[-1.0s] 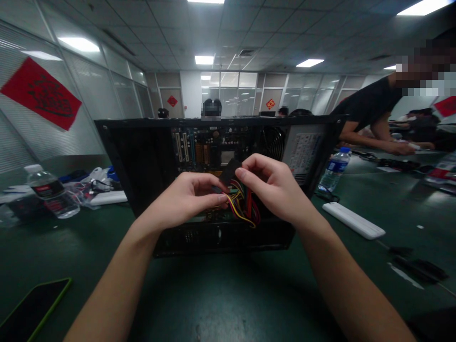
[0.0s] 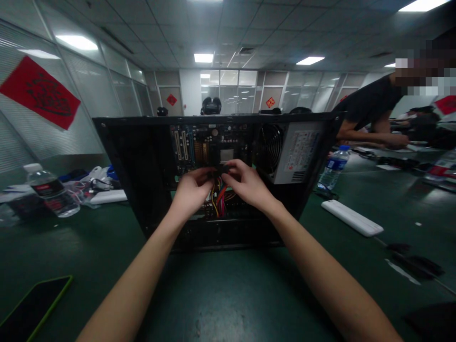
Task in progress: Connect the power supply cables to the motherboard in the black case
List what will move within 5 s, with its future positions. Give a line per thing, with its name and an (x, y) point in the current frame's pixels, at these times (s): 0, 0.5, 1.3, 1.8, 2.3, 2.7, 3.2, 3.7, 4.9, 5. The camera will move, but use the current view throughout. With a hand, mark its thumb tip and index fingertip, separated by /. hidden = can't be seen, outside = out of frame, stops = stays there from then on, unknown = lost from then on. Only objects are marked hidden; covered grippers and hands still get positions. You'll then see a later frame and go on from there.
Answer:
multicolored power cable bundle with black connector: (222, 190) (223, 198) (222, 202) (218, 195) (229, 175) (220, 192) (226, 197) stops
left hand: (217, 182)/(220, 170) (218, 194)/(222, 199) (224, 210)/(233, 204) (216, 178)/(217, 176) (215, 171)/(217, 187) (219, 183)/(224, 187) (219, 188)/(220, 199) (222, 187)/(220, 198) (219, 191)/(217, 197) (219, 190)/(216, 196)
right hand: (222, 177)/(222, 168) (229, 192)/(229, 198) (223, 211)/(227, 213) (217, 212)/(225, 217) (228, 173)/(227, 180) (216, 182)/(218, 187) (225, 185)/(228, 189) (229, 188)/(234, 196) stops

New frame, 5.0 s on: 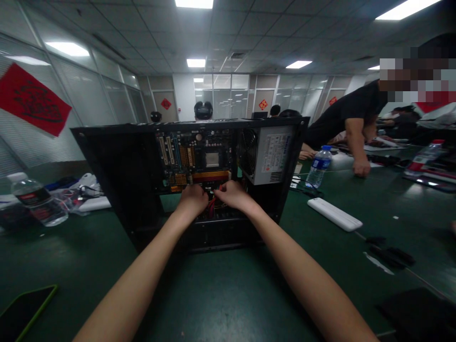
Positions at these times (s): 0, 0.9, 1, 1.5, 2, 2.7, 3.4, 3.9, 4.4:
right hand: (215, 192)/(220, 199) (215, 191)/(219, 197) (215, 192)/(218, 197) (212, 195)/(210, 197) unknown

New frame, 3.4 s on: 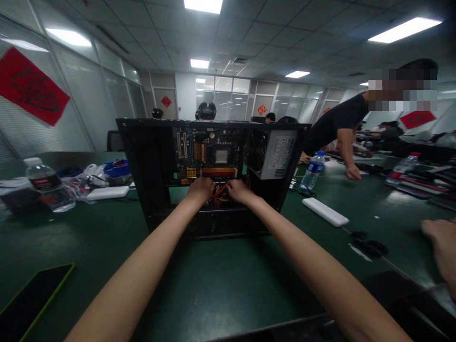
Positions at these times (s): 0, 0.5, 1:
right hand: (226, 186)/(224, 191) (222, 191)/(221, 197) (223, 186)/(231, 197)

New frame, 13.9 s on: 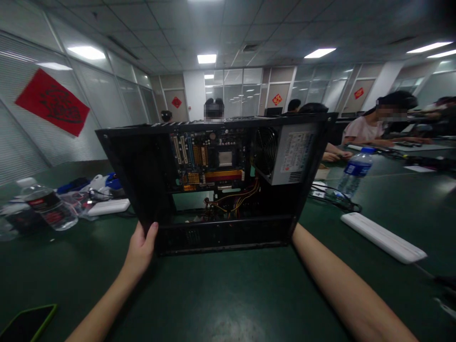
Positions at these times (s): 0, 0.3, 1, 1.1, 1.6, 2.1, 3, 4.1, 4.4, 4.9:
multicolored power cable bundle with black connector: (232, 203) (232, 203) (217, 208) (215, 207) (217, 202) (239, 190) (245, 192) (242, 181) (227, 169) (240, 175)
left hand: (157, 222)/(156, 214) (148, 238)/(137, 237) (209, 197)/(202, 206) (207, 195)/(202, 203) (210, 197)/(213, 193) (220, 185)/(228, 181) (242, 186)/(247, 182) (231, 179)/(232, 161) (214, 168)/(211, 150) (230, 189)/(233, 156)

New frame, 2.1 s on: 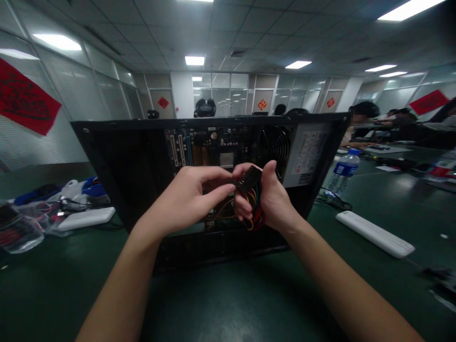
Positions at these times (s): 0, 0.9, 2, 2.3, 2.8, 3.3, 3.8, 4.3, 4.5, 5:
multicolored power cable bundle with black connector: (250, 195) (256, 196) (262, 185) (243, 171) (256, 178) (254, 176) (255, 188) (254, 183) (250, 183) (259, 182)
left hand: (237, 190)/(242, 185) (261, 190)/(263, 185) (269, 184)/(263, 161) (246, 170)/(236, 147) (259, 195)/(259, 155) (259, 202)/(252, 155) (251, 189)/(260, 192) (257, 193)/(256, 205) (256, 194)/(253, 213) (256, 201)/(253, 218)
right hand: (260, 161)/(231, 179) (279, 158)/(260, 176) (280, 193)/(277, 163) (264, 186)/(253, 179) (263, 176)/(259, 187) (255, 181)/(250, 187) (269, 174)/(249, 173) (267, 190)/(251, 184) (258, 189)/(245, 185) (264, 187)/(254, 188)

